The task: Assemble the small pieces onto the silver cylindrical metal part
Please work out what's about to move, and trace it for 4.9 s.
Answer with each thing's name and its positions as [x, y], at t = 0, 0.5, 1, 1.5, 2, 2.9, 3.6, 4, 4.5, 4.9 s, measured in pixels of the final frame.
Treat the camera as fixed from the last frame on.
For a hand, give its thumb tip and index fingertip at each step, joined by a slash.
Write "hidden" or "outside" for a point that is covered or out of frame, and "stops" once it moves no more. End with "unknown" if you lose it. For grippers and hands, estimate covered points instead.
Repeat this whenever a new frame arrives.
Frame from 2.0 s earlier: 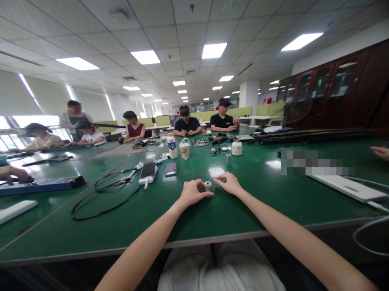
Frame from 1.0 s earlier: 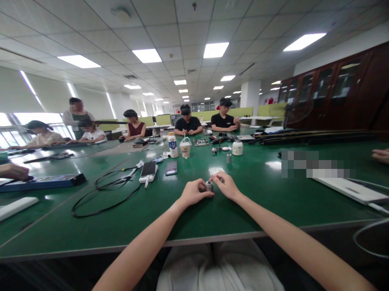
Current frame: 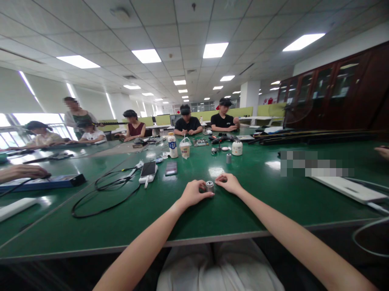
right hand: [215, 182]/[216, 181] [213, 178]/[212, 178] [209, 179]/[209, 180] [214, 177]/[212, 178] [209, 182]/[209, 177] [215, 179]/[215, 176] [209, 179]/[210, 180] [215, 176]/[212, 176] [220, 175]/[224, 182] [220, 175]/[220, 184]

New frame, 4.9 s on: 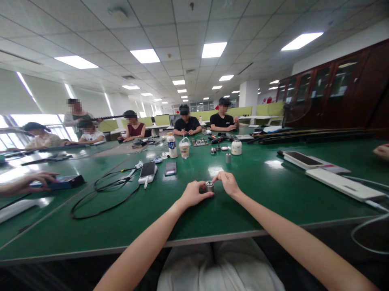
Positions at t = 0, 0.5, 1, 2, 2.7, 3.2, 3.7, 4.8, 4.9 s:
right hand: [219, 175]/[219, 184] [218, 176]/[219, 185] [219, 176]/[223, 184] [218, 176]/[221, 184] [210, 181]/[211, 177] [211, 183]/[211, 177] [211, 183]/[213, 173] [216, 179]/[216, 172] [213, 178]/[214, 171]

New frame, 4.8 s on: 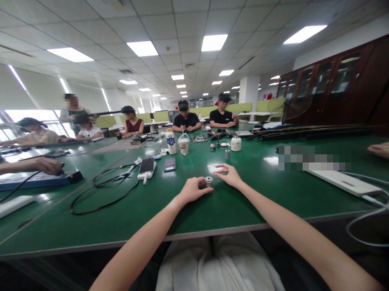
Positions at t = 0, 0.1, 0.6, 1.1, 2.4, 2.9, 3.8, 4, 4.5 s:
left hand: [213, 190]/[210, 185] [213, 190]/[210, 185] [213, 190]/[210, 186] [213, 190]/[210, 185] [200, 177]/[199, 177] [200, 176]/[200, 176] [205, 174]/[209, 171] [203, 173]/[207, 171] [208, 178]/[210, 171]
right hand: [215, 175]/[215, 168] [213, 174]/[214, 167] [209, 175]/[211, 170] [209, 177]/[209, 172] [213, 168]/[216, 180] stops

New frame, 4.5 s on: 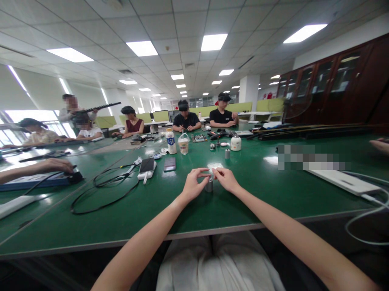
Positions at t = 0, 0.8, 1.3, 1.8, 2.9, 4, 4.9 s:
left hand: [208, 178]/[209, 171] [199, 179]/[198, 177] [208, 175]/[208, 173] [210, 175]/[209, 174] [205, 172]/[203, 168] [210, 177]/[208, 170] [209, 177]/[208, 167]

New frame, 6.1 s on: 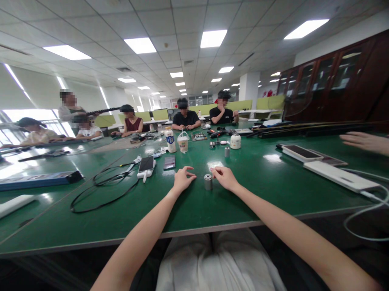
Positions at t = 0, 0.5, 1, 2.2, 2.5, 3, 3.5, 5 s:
left hand: [196, 176]/[194, 169] [205, 172]/[202, 166] [210, 176]/[208, 168] [211, 179]/[206, 168] [211, 179]/[207, 167] [211, 179]/[209, 168] [211, 179]/[209, 168] [207, 177]/[208, 166]

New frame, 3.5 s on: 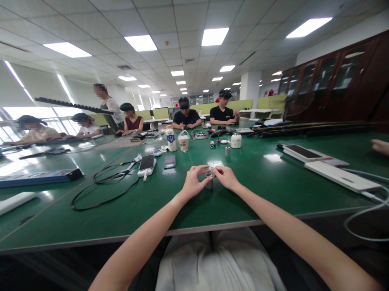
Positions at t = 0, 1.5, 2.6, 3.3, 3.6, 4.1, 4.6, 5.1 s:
left hand: [211, 178]/[210, 167] [208, 176]/[208, 165] [207, 174]/[206, 165] [197, 178]/[197, 173] [199, 172]/[198, 168] [205, 172]/[205, 168] [206, 173]/[203, 166] [199, 171]/[197, 167]

